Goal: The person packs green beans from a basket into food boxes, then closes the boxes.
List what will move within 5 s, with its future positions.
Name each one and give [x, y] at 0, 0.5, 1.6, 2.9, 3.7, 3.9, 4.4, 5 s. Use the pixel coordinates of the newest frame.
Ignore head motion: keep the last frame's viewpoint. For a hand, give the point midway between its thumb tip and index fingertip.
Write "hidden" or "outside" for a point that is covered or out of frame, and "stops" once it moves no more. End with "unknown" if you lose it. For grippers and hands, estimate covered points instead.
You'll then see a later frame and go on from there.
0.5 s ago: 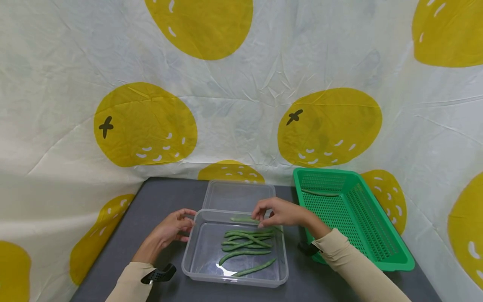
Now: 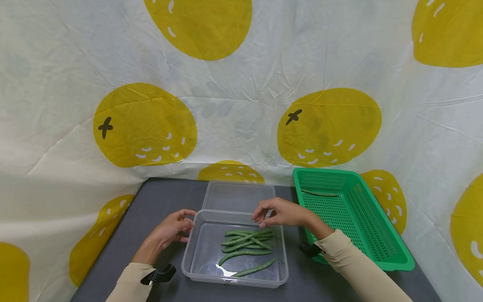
green bean: [320, 194] [320, 194] [320, 194] [320, 194] [319, 195] [318, 195] [320, 198] [322, 208]
right hand: [262, 225] [275, 219] [308, 197] [320, 196] [323, 200] [323, 200] [325, 200] [326, 209]

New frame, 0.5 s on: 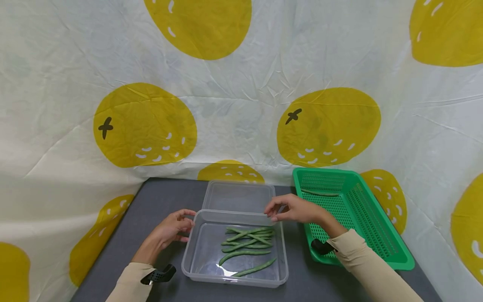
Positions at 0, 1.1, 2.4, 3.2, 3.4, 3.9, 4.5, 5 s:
green bean: [320, 194] [320, 194] [320, 194] [318, 194] [317, 194] [320, 197] [322, 207] [321, 211]
right hand: [275, 218] [308, 196] [320, 196] [323, 199] [323, 199] [325, 200] [326, 208] [327, 213]

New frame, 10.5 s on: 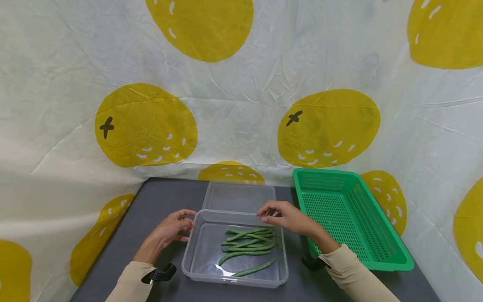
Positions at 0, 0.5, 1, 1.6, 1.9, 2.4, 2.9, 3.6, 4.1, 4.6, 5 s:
translucent plastic box lid: [239, 198] [239, 198] [239, 198] [239, 198] [239, 198] [239, 198] [240, 199] [238, 195] [239, 193] [238, 191] [238, 188]
left hand: [198, 220] [197, 212] [202, 194] [207, 184] [208, 182] [208, 181] [207, 184] [202, 180] stops
right hand: [266, 220] [274, 197] [283, 184] [280, 183] [281, 184] [283, 186] [282, 186] [284, 185] stops

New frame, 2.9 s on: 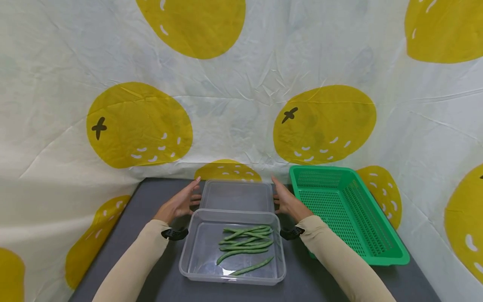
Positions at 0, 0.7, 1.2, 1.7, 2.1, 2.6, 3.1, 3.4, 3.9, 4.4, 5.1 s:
translucent plastic box lid: [237, 198] [235, 194] [235, 192] [235, 190] [235, 187] [234, 186] [233, 188] [233, 188] [233, 189] [236, 205] [235, 229]
left hand: [203, 183] [199, 180] [197, 179] [197, 179] [195, 179] [195, 179] [195, 182] [194, 186] [194, 188] [196, 196] [196, 214]
right hand: [279, 184] [280, 183] [280, 182] [281, 180] [281, 180] [283, 180] [283, 184] [281, 187] [281, 191] [284, 186] [282, 205]

